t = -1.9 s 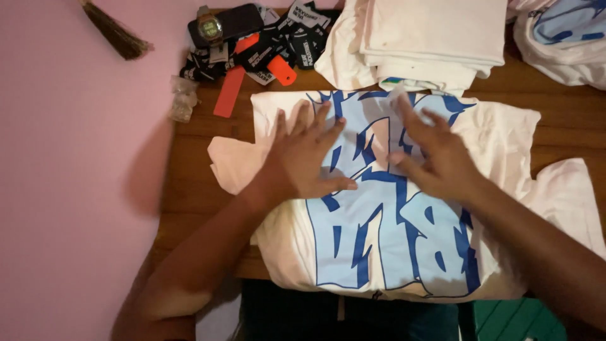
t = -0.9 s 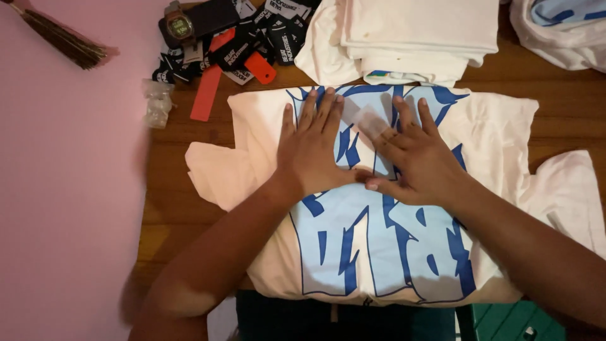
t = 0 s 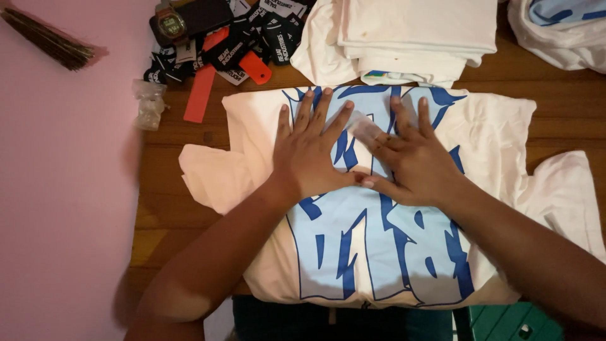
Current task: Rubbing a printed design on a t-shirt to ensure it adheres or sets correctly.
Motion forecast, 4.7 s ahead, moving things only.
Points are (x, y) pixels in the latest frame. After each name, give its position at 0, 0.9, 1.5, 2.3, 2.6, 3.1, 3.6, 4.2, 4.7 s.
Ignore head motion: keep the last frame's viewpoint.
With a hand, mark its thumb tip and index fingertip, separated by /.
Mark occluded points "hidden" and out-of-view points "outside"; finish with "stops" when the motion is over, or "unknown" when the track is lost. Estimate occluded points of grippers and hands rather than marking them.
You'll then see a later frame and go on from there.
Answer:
piece of clear tape: (364, 131) (356, 141) (366, 127) (365, 112) (372, 117) (371, 119) (387, 111) (377, 118) (373, 124)
left hand: (368, 176)/(351, 103) (370, 176)/(349, 97) (373, 179)/(346, 98) (371, 181)/(344, 99) (371, 181)/(346, 98) (371, 181)/(346, 98) (372, 181)/(345, 98) (351, 133)/(351, 121) (346, 130)/(347, 126)
right hand: (361, 182)/(359, 135) (363, 193)/(350, 141) (372, 179)/(364, 137) (374, 117)/(363, 111) (377, 118)/(369, 118) (373, 127)/(367, 117) (381, 124)/(375, 107) (379, 134)/(367, 112) (373, 140)/(362, 117)

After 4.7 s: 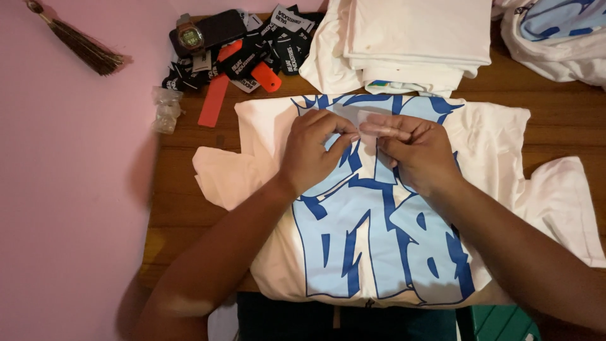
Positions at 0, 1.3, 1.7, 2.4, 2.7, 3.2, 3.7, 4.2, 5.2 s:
piece of clear tape: (378, 129) (363, 137) (360, 140) (364, 144) (363, 144) (361, 142) (364, 133) (358, 145) (358, 138)
left hand: (353, 134)/(353, 130) (351, 131)/(349, 128) (351, 130)/(351, 134) (362, 141)/(367, 134) (358, 140)/(364, 140) (360, 136)/(364, 135) (353, 165)/(346, 118) (357, 171)/(344, 110) (362, 169)/(356, 107)
right hand: (378, 144)/(367, 122) (364, 148)/(352, 133) (364, 151)/(354, 142) (370, 148)/(364, 157) (365, 148)/(359, 156) (359, 148)/(357, 162) (361, 146)/(359, 144) (352, 189)/(358, 154) (355, 183)/(363, 153)

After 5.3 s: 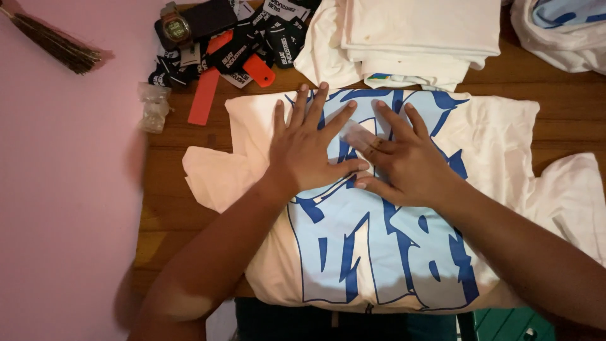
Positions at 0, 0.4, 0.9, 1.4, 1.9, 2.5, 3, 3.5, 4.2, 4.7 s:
piece of clear tape: (357, 135) (363, 131) (381, 117) (391, 105) (361, 143) (357, 145) (374, 118) (403, 97) (387, 113) (381, 108)
left hand: (362, 164)/(355, 103) (365, 167)/(350, 100) (365, 167)/(351, 102) (368, 175)/(356, 105) (360, 181)/(353, 104) (362, 182)/(353, 105) (363, 187)/(355, 103) (364, 186)/(354, 104) (359, 198)/(358, 111) (302, 226)/(287, 148)
right hand: (354, 185)/(363, 154) (359, 173)/(361, 144) (372, 159)/(373, 120) (386, 171)/(380, 120) (370, 189)/(354, 141) (366, 188)/(348, 143) (374, 168)/(374, 137) (402, 151)/(395, 101) (395, 164)/(382, 126) (371, 175)/(373, 115)

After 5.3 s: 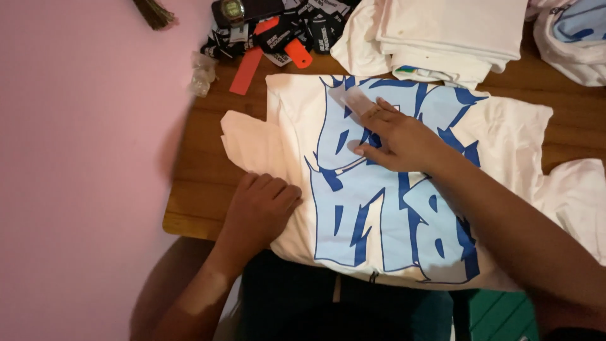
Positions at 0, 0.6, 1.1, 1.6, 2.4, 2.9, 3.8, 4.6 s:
piece of clear tape: (358, 100) (359, 98) (360, 99) (361, 101) (361, 100) (365, 99) (340, 135) (338, 151)
left hand: (301, 197)/(295, 193) (273, 163)/(260, 149) (236, 180)/(229, 159) (280, 126)/(278, 104) (335, 130)/(329, 100) (345, 171)/(339, 104) (339, 181)/(336, 112) (338, 191)/(339, 114)
right hand: (352, 150)/(356, 122) (354, 146)/(359, 123) (355, 144)/(361, 120) (355, 147)/(360, 122) (354, 146)/(360, 123) (355, 148)/(358, 113) (343, 183)/(337, 153) (343, 197)/(340, 168)

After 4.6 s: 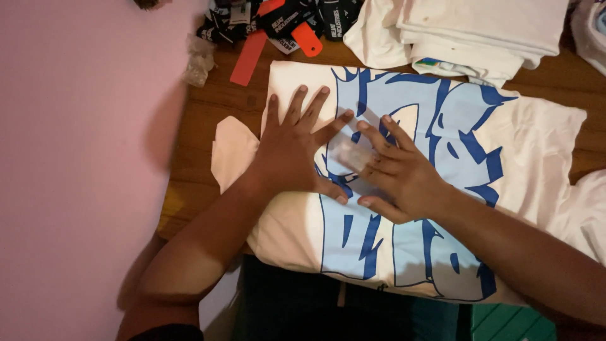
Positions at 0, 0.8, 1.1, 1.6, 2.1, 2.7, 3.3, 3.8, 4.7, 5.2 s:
piece of clear tape: (351, 155) (369, 124) (356, 144) (376, 120) (391, 115) (395, 106) (378, 137) (373, 141) (391, 133) (382, 134)
left hand: (350, 198)/(353, 113) (350, 183)/(348, 109) (347, 182)/(347, 109) (350, 182)/(347, 108) (350, 185)/(347, 108) (356, 180)/(346, 105) (365, 174)/(368, 111) (364, 181)/(368, 105) stops
right hand: (355, 207)/(352, 174) (378, 178)/(356, 138) (355, 190)/(351, 155) (368, 166)/(366, 126) (384, 147)/(382, 105) (394, 159)/(383, 109) (376, 192)/(369, 146) (384, 183)/(365, 142) (401, 189)/(386, 159) (396, 170)/(375, 132)

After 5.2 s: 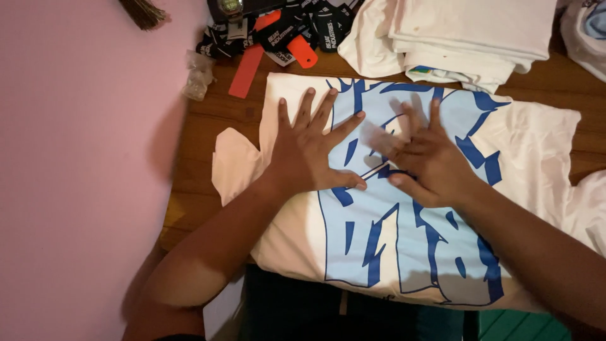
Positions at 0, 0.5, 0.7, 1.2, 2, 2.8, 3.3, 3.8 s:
piece of clear tape: (379, 140) (410, 113) (384, 143) (373, 156) (403, 113) (341, 142) (341, 145) (355, 121)
left hand: (365, 189)/(362, 112) (364, 187)/(362, 111) (364, 188)/(363, 110) (361, 194)/(361, 115) (360, 194)/(361, 114) (344, 192)/(337, 111) stops
right hand: (394, 176)/(372, 138) (412, 156)/(395, 118) (402, 183)/(385, 163) (386, 193)/(365, 160) (404, 147)/(393, 151) (356, 194)/(332, 156) (351, 182)/(338, 156) (356, 159)/(346, 121)

